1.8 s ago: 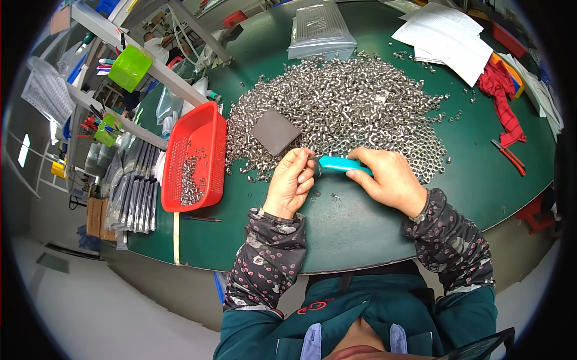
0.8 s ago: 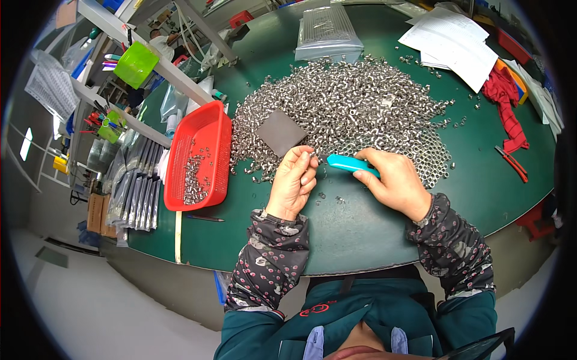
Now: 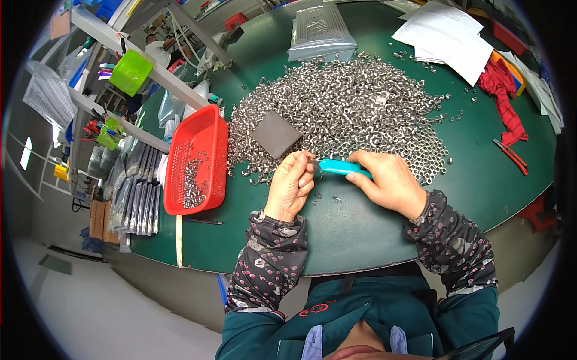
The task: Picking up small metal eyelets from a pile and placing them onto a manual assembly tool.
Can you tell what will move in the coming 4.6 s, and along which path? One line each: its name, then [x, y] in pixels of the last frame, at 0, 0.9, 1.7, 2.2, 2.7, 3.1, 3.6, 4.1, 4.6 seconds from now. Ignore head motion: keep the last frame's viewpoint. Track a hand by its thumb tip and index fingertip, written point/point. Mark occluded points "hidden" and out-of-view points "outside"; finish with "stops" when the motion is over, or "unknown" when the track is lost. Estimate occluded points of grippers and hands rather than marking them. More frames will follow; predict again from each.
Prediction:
left hand: [300, 156]/[308, 156] [301, 154]/[311, 163] [301, 154]/[309, 173] [297, 153]/[310, 168] [301, 156]/[312, 153] stops
right hand: [353, 177]/[356, 166] [355, 180]/[357, 164] [358, 169]/[361, 152] stops

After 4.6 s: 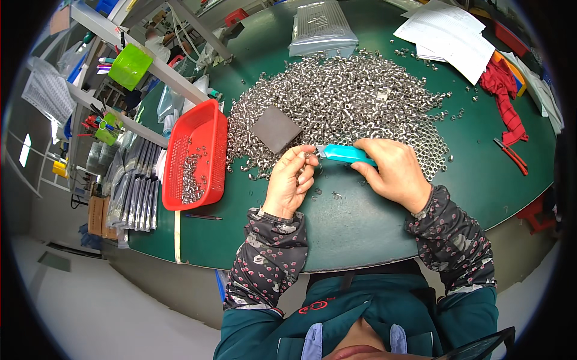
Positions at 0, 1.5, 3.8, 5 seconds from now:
teal utility knife: [346, 154] [354, 142] hidden [347, 150]
small metal eyelet: [307, 156] [319, 152] [309, 151] [311, 152]
left hand: [301, 153]/[310, 150] [315, 149]/[317, 153] [301, 150]/[309, 147] [301, 149]/[314, 150]
right hand: [358, 166]/[362, 150] [365, 154]/[371, 141] unknown

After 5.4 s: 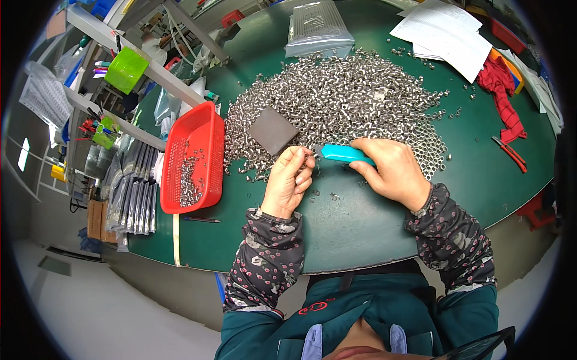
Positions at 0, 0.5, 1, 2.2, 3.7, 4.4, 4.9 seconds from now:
teal utility knife: [344, 154] [341, 165] [342, 165] [341, 167] [346, 162] [342, 164] [342, 165]
left hand: [299, 151]/[306, 153] [301, 152]/[306, 156] [302, 151]/[305, 160] [307, 158]/[306, 168] [299, 153]/[306, 155] stops
right hand: [356, 165]/[360, 151] [352, 174]/[354, 161] [353, 174]/[355, 160] [360, 178]/[355, 159] [362, 172]/[363, 155] [353, 173]/[354, 161] [351, 174]/[353, 162]

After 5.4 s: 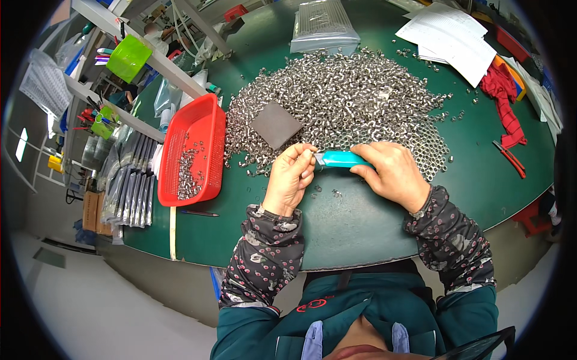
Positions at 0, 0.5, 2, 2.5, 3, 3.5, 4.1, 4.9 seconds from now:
teal utility knife: [345, 159] [346, 158] [356, 136] [374, 121] [411, 69] [482, 92] [472, 89] [458, 89]
small metal eyelet: [313, 154] [314, 153] [305, 150] [174, 141] hidden hidden hidden hidden
pile of metal eyelets: [338, 107] [338, 107] [338, 107] [338, 107] [338, 107] [357, 109] [345, 106] [339, 113]
right hand: [358, 170]/[359, 153] [361, 169]/[360, 152] [368, 149]/[371, 131] [381, 132]/[384, 115] [418, 88]/[411, 83] [490, 90]/[477, 84] [481, 85]/[467, 80] [465, 79]/[451, 78]

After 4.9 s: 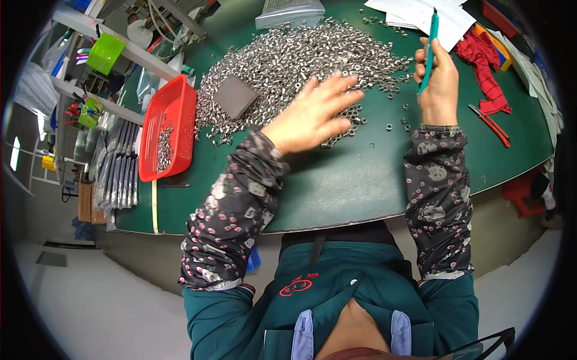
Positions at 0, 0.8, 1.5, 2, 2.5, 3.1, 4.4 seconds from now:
teal utility knife: [430, 51] [423, 52] [416, 50] [335, 84] [302, 120] [300, 130] [303, 127]
small metal eyelet: hidden [294, 149] [301, 146] [244, 113] [264, 115] [270, 121] [275, 123]
left hand: [345, 127]/[355, 93] [290, 151]/[278, 139] [300, 152]/[294, 144] [239, 112]/[238, 107] [255, 118]/[262, 113] [262, 119]/[269, 116] [268, 121]/[275, 121]
right hand: [436, 41]/[422, 40] [425, 43]/[414, 44] [419, 43]/[408, 45] [345, 97]/[346, 76] [322, 137]/[310, 107] [318, 146]/[308, 120] [328, 136]/[309, 113]

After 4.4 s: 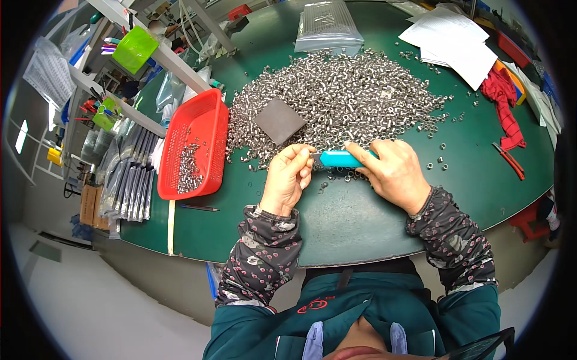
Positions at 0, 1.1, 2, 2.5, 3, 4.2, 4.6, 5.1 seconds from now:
teal utility knife: [343, 159] [345, 163] [343, 162] [343, 162] [343, 164] [345, 169] [348, 169] [352, 168]
small metal eyelet: [312, 152] [314, 154] [312, 153] [311, 153] [311, 152] [316, 164] [320, 168] [327, 172]
right hand: [365, 170]/[351, 146] [363, 175]/[356, 152] [366, 173]/[356, 150] [367, 174]/[356, 150] [365, 175]/[354, 152] [366, 178]/[358, 157] [370, 175]/[359, 157] [379, 168]/[363, 154]

